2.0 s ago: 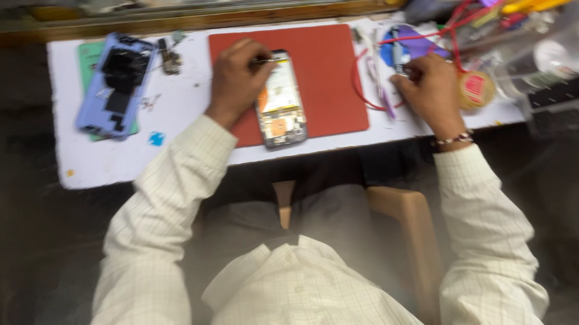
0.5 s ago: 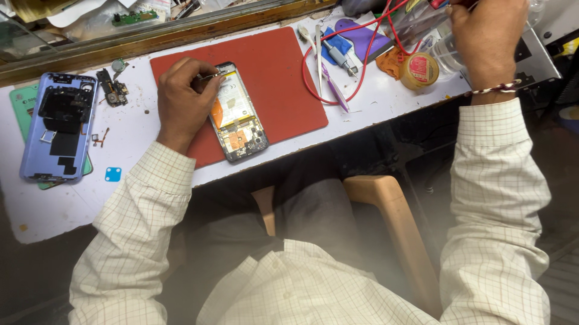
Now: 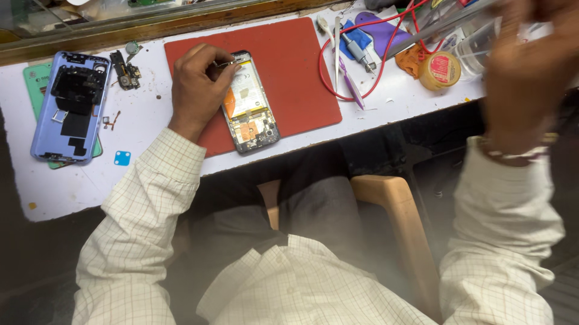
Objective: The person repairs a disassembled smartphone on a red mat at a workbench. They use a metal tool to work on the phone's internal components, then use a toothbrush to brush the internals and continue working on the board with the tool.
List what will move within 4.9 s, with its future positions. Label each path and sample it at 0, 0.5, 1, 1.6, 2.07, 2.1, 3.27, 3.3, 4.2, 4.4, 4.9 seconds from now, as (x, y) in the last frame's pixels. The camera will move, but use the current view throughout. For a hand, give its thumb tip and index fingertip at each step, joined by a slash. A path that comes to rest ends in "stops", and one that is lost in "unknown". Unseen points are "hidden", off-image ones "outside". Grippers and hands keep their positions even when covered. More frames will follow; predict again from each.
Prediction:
silver precision knife: (443, 24) (293, 70) (298, 63) (298, 89) (291, 97) stops
small dark phone component: (232, 62) (232, 60) (241, 69) (247, 80) stops
left hand: (237, 66)/(229, 64) (239, 62)/(233, 60) (242, 72)/(238, 71) (244, 81)/(238, 81) stops
right hand: (506, 19)/(511, 13) (297, 53)/(297, 25) (303, 65)/(295, 42) (281, 89)/(277, 80) (278, 95)/(270, 83) stops

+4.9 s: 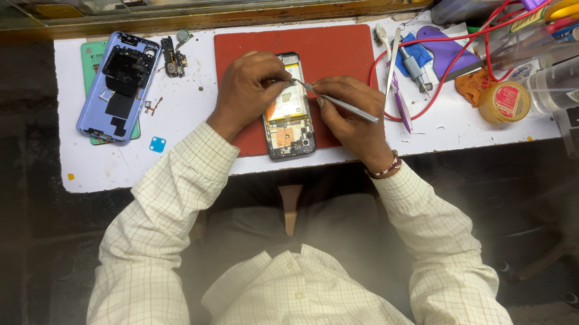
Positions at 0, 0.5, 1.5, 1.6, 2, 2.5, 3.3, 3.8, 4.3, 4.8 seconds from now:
silver precision knife: (337, 101) (334, 102) (331, 105) (331, 104) (334, 105) (332, 102) (322, 113) (329, 107) (329, 106) (329, 101)
right hand: (324, 98)/(317, 85) (325, 98)/(316, 85) (320, 102)/(311, 88) (321, 101)/(312, 87) (319, 101)/(313, 89) (317, 97)/(316, 86) (312, 105)/(306, 91) (318, 103)/(311, 91) (321, 104)/(309, 95) (314, 100)/(311, 87)

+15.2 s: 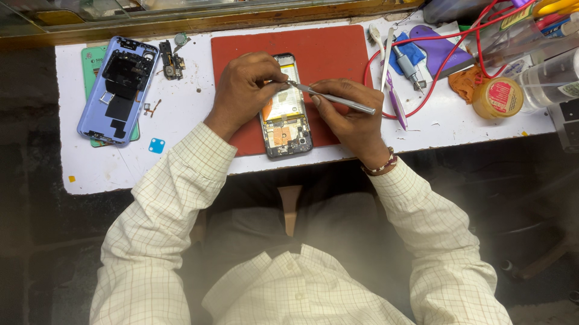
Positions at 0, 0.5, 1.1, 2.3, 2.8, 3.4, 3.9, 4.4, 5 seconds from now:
silver precision knife: (332, 97) (326, 109) (322, 111) (327, 100) (332, 98) (329, 98) (329, 104) (327, 105) (342, 94)
right hand: (316, 95)/(316, 85) (311, 104)/(310, 95) (308, 105)/(308, 96) (313, 99)/(313, 87) (317, 97)/(315, 86) (315, 96)/(315, 86) (312, 98)/(316, 88) (312, 97)/(318, 90) (322, 90)/(322, 80)

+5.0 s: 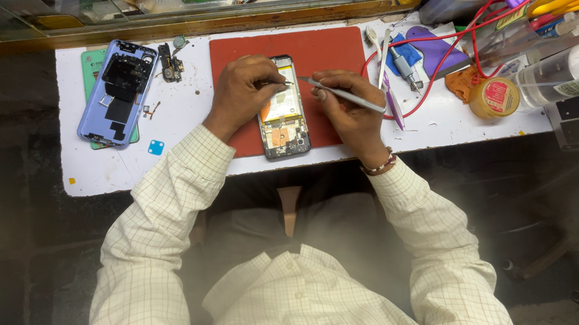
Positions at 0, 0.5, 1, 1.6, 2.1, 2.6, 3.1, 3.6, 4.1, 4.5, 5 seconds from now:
silver precision knife: (343, 94) (331, 101) (327, 102) (321, 109) (321, 109) (321, 106) (325, 97) (331, 95) (330, 98) stops
right hand: (323, 90)/(322, 80) (314, 98)/(313, 87) (309, 99)/(310, 87) (306, 103)/(306, 92) (306, 105)/(305, 92) (306, 102)/(307, 92) (306, 98)/(313, 87) (311, 97)/(316, 86) (312, 97)/(315, 87) (313, 97)/(316, 87) (309, 98)/(308, 87)

